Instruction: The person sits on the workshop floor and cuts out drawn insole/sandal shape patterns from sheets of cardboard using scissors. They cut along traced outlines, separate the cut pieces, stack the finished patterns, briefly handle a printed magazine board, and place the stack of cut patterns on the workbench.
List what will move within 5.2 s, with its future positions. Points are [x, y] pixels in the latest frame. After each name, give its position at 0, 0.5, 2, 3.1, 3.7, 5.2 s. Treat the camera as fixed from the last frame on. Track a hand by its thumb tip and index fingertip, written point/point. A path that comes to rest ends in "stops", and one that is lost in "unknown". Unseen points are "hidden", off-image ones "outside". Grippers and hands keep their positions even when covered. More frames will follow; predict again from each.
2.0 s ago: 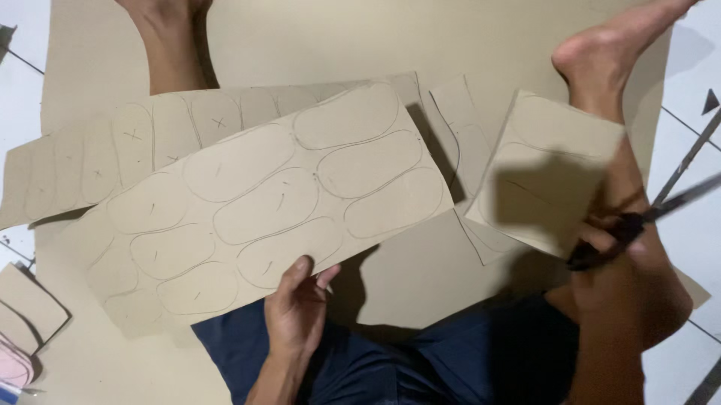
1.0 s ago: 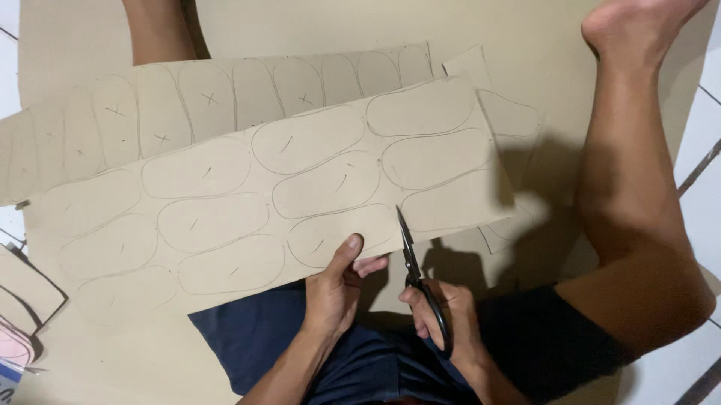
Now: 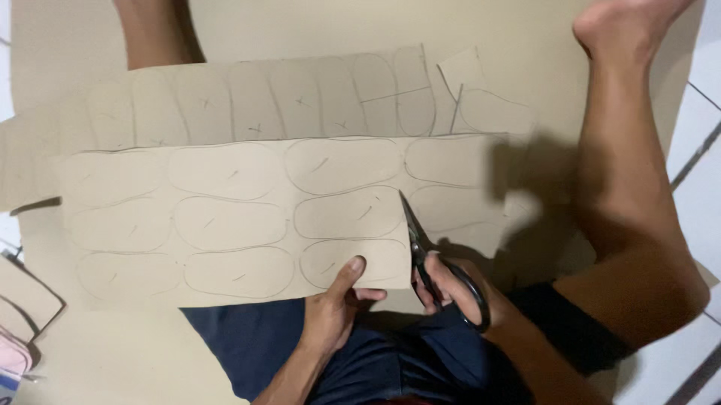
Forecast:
black-handled scissors: [434, 259] [428, 259] [553, 187] [435, 268] [453, 262] [545, 199]
wide cardboard sheet with slash-marked insole outlines: [287, 219] [290, 218] [349, 184] [325, 171] [366, 195] [409, 206]
cut cardboard panel with three outlines: hidden hidden hidden hidden [541, 171] [577, 149]
left hand: [356, 259]/[368, 250] [362, 260]/[379, 260] [337, 229]/[351, 219] [347, 249]/[368, 236] [365, 268]/[375, 252] [353, 246]/[365, 235]
right hand: [434, 264]/[420, 295] [410, 258]/[410, 282] [527, 200]/[518, 210] [415, 282]/[408, 280] [447, 267]/[430, 274] [508, 210]/[507, 211]

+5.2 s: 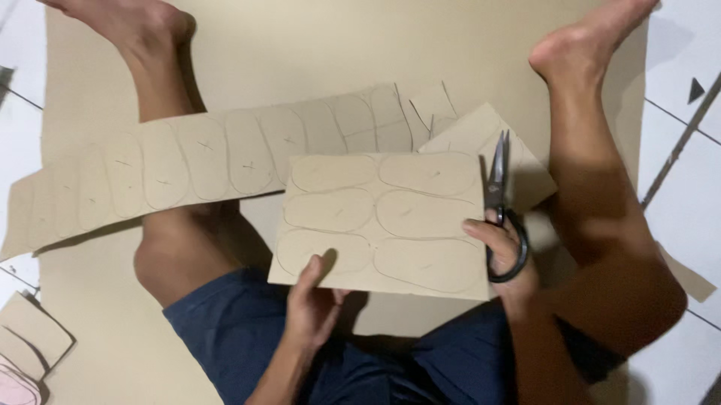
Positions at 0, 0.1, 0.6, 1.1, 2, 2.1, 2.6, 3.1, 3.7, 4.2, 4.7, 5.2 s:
black-handled scissors: [500, 208] [496, 211] [391, 288] [405, 280] [397, 317] [403, 317] [406, 306] [418, 290] [442, 227] [455, 230] [528, 206] [512, 179]
wide cardboard sheet with slash-marked insole outlines: [381, 223] [365, 221] [334, 155] [362, 174] [343, 259] [349, 260] [353, 247] [351, 268] [380, 252] [359, 228] [445, 179] [450, 177]
cut cardboard panel with three outlines: hidden hidden hidden hidden hidden hidden [423, 207] [454, 205] [493, 185] [455, 166] hidden hidden
left hand: [332, 261]/[345, 251] [304, 255]/[316, 247] [317, 248]/[328, 244] [332, 261]/[357, 255] [280, 285]/[285, 250] [285, 283]/[287, 243] [294, 284]/[294, 242] [321, 284]/[326, 244] [364, 247]/[367, 217] [334, 224]/[339, 213] [413, 212]/[391, 191] [445, 229]/[420, 205]
right hand: [470, 220]/[470, 221] [481, 223]/[473, 230] [379, 298]/[365, 268] [382, 291]/[381, 293] [397, 325]/[379, 339] [395, 335]/[390, 335] [397, 319]/[395, 327] [402, 300]/[398, 298] [433, 228]/[434, 238] [439, 231]/[430, 243] [505, 204]/[524, 197] [490, 185]/[512, 188]

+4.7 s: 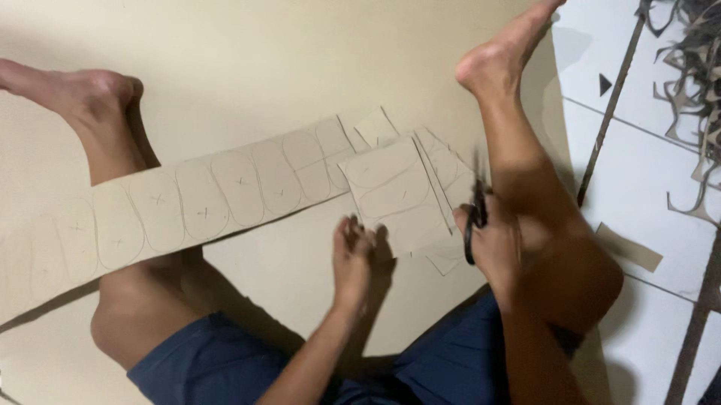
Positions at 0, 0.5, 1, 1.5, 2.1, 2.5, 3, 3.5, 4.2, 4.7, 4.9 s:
black-handled scissors: [477, 210] [461, 187] [437, 214] [378, 314] [371, 310] [353, 310] [342, 316] [348, 306] [360, 308] [366, 307] [362, 295]
long cardboard strip with X-marked insole outlines: [180, 205] [180, 205] [168, 204] [282, 184] [267, 246] [264, 245] [266, 246] [276, 246] [279, 251] [244, 277] [258, 282]
left hand: [372, 233]/[351, 216] [405, 244]/[382, 225] [173, 212]/[177, 207] [220, 255]/[229, 232] [279, 276]/[290, 263] [284, 277]/[288, 255] [261, 292]/[270, 273] [261, 296]/[261, 265] [261, 299]/[268, 272] [267, 299]/[278, 283] [278, 302]/[291, 286]
right hand: [456, 212]/[472, 202] [441, 196]/[463, 195] [415, 223]/[421, 227] [375, 319]/[367, 330] [365, 320]/[353, 322] [347, 318]/[332, 311] [327, 331]/[321, 313] [329, 322]/[334, 315] [345, 331]/[350, 320] [354, 324]/[353, 321] [345, 312]/[349, 311]

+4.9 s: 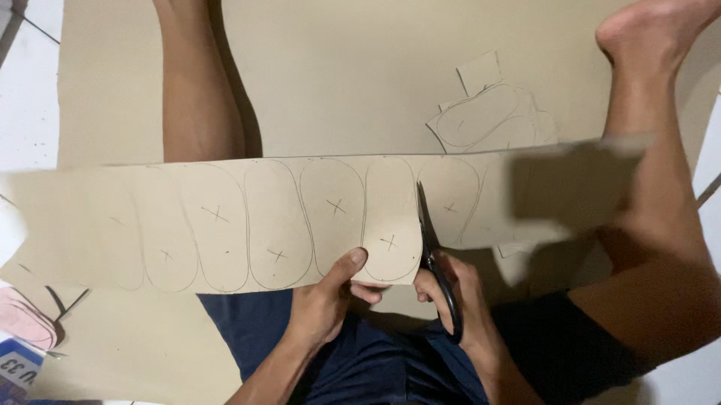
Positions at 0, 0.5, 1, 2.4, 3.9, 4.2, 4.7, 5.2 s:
black-handled scissors: [431, 261] [430, 250] [440, 236] [428, 253] [439, 270] [430, 255] [445, 258] [445, 211]
long cardboard strip with X-marked insole outlines: [327, 219] [326, 209] [242, 209] [347, 136] [320, 197] [313, 200] [315, 209] [310, 194]
cut cardboard panel with four outlines: hidden [525, 167] [524, 158] hidden [502, 80] stops
left hand: [356, 248]/[365, 234] [357, 243]/[368, 234] [361, 235]/[373, 225] [349, 194]/[359, 181] [336, 237]/[346, 232] [340, 241]/[357, 231] [360, 246]/[377, 235] [367, 223]/[385, 216]
right hand: [412, 274]/[412, 273] [414, 259]/[414, 268] [421, 235]/[419, 244] [437, 266]/[415, 246] [423, 285]/[410, 272] [407, 262]/[406, 253] [417, 270]/[415, 260] [427, 213]/[419, 215]

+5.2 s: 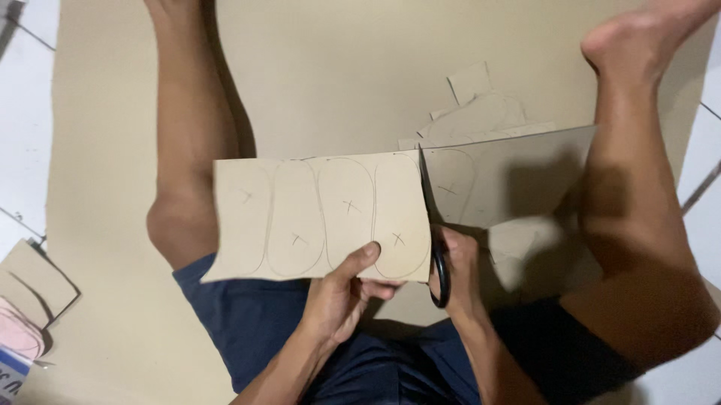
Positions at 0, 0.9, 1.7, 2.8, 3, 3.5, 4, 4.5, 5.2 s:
black-handled scissors: [435, 234] [556, 167] [613, 151] [646, 222] outside outside [540, 330] [478, 182] [485, 173]
long cardboard strip with X-marked insole outlines: [321, 219] [464, 161] hidden hidden hidden hidden hidden hidden hidden
cut cardboard panel with four outlines: [507, 182] [459, 214] hidden hidden hidden hidden hidden hidden hidden
stack of cut cardboard pattern pieces: [479, 117] [479, 117] [465, 158] [329, 85] [315, 80] [321, 84] [321, 84] [321, 84] [333, 64]
narrow irregular cardboard offcut: hidden hidden hidden [511, 174] [511, 174] [511, 174] [501, 167] [414, 201] [435, 172]
left hand: [370, 245]/[384, 238] [395, 169]/[386, 165] [402, 181]/[412, 175] [281, 139]/[294, 132] [273, 127]/[249, 117] [467, 200]/[449, 161] [490, 170]/[478, 173] [392, 190]/[395, 182] [316, 100]/[309, 101]
right hand: [419, 236]/[413, 237] [533, 173]/[553, 175] [556, 166]/[583, 173] [633, 230]/[595, 219] [716, 328]/[683, 327] outside [606, 197]/[621, 193] [449, 207]/[458, 203] [460, 183]/[468, 180]

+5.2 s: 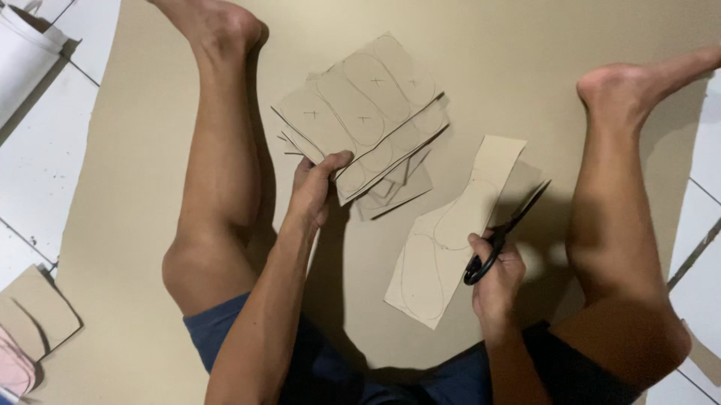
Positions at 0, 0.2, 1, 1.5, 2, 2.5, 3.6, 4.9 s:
black-handled scissors: [500, 234] [501, 235] outside outside outside [486, 400] [462, 363] [463, 364]
stack of cut cardboard pattern pieces: [360, 121] [364, 107] [397, 153] [422, 172] stops
cardboard sheet with insole outlines and ruled lines: outside outside outside outside [619, 385] [480, 207] [497, 258] [496, 285]
left hand: [342, 154]/[333, 151] [339, 144]/[337, 135] [343, 192]/[335, 189] [406, 269]/[406, 244] outside/[496, 378] [426, 282]/[433, 269] [425, 325]/[430, 309] [408, 333]/[412, 314]
right hand: [474, 241]/[482, 239] [474, 234]/[481, 231] outside outside outside outside/[468, 403] [447, 368]/[436, 371] [452, 356]/[438, 380]

